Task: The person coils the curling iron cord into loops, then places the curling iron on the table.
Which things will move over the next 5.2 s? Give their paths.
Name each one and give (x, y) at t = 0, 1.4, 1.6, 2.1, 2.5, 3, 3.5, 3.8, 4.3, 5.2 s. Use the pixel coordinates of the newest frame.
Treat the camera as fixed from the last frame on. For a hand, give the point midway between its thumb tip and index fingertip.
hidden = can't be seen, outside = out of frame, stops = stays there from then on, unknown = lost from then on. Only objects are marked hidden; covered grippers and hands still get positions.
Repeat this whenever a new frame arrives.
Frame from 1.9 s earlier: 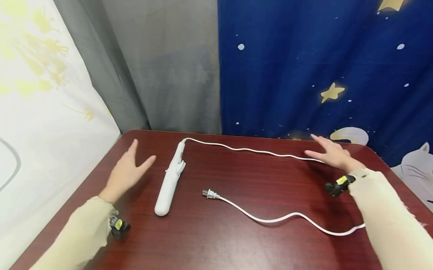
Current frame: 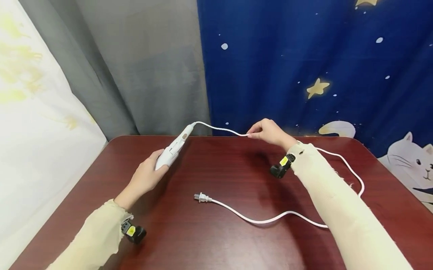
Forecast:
white curling iron with power cord: hidden (217, 174) (216, 187) (208, 182) (201, 170) (195, 159) (203, 173) (204, 184) (202, 187) (192, 158)

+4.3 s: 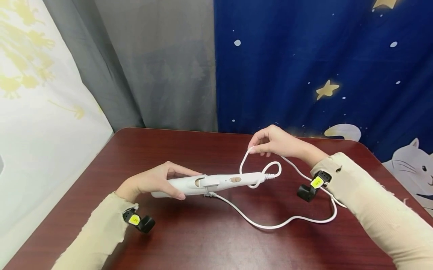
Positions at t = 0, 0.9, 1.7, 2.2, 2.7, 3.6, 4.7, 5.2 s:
white curling iron with power cord: (211, 183) (202, 154) (206, 159) (209, 184) (208, 200) (202, 159) (207, 174) (208, 197)
left hand: (188, 187) (187, 164) (186, 167) (184, 188) (183, 199) (182, 168) (185, 180) (183, 196)
right hand: (246, 152) (244, 151) (248, 164) (241, 171) (236, 168) (247, 150) (245, 173) (239, 173)

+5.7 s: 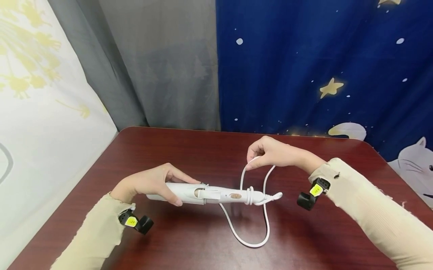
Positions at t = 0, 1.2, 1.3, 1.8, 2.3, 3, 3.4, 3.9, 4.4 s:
white curling iron with power cord: (210, 194) (199, 150) (198, 148) (208, 164) (210, 188) (208, 196) (207, 181) (203, 164) (197, 148)
left hand: (186, 194) (181, 160) (181, 160) (186, 171) (184, 190) (183, 196) (184, 184) (183, 171) (178, 158)
right hand: (246, 168) (244, 159) (244, 161) (242, 165) (236, 169) (241, 173) (244, 172) (245, 166) (246, 165)

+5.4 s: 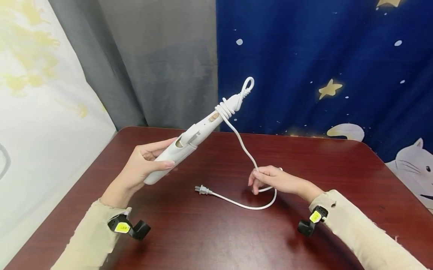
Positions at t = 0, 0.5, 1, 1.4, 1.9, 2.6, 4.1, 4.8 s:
white curling iron with power cord: (191, 139) (185, 144) (199, 176) (201, 208) (203, 213) (197, 177) (211, 180) (206, 205)
left hand: (171, 151) (165, 157) (171, 181) (171, 203) (175, 207) (174, 181) (183, 184) (180, 201)
right hand: (249, 180) (255, 164) (234, 162) (226, 157) (234, 144) (256, 155) (241, 175) (233, 176)

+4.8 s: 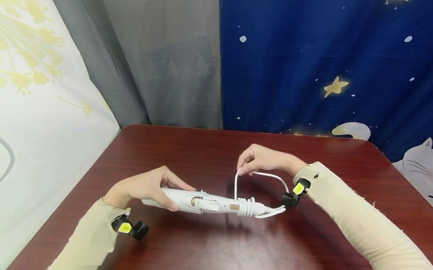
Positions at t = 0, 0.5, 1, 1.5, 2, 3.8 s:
white curling iron with power cord: (208, 204) (209, 186) (208, 165) (202, 160) (187, 152) (209, 184)
left hand: (182, 200) (186, 188) (187, 171) (180, 167) (169, 160) (177, 189)
right hand: (235, 176) (241, 168) (248, 158) (253, 161) (254, 170) (241, 179)

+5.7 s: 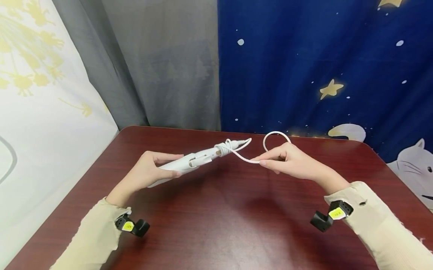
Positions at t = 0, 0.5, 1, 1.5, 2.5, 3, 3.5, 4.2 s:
white curling iron with power cord: (198, 159) (200, 149) (213, 166) (215, 182) (208, 201) (208, 180) (212, 179) (210, 171)
left hand: (177, 166) (178, 160) (187, 172) (187, 185) (184, 199) (186, 184) (192, 183) (192, 176)
right hand: (253, 164) (249, 176) (243, 177) (240, 177) (237, 173) (239, 167) (234, 158) (234, 154)

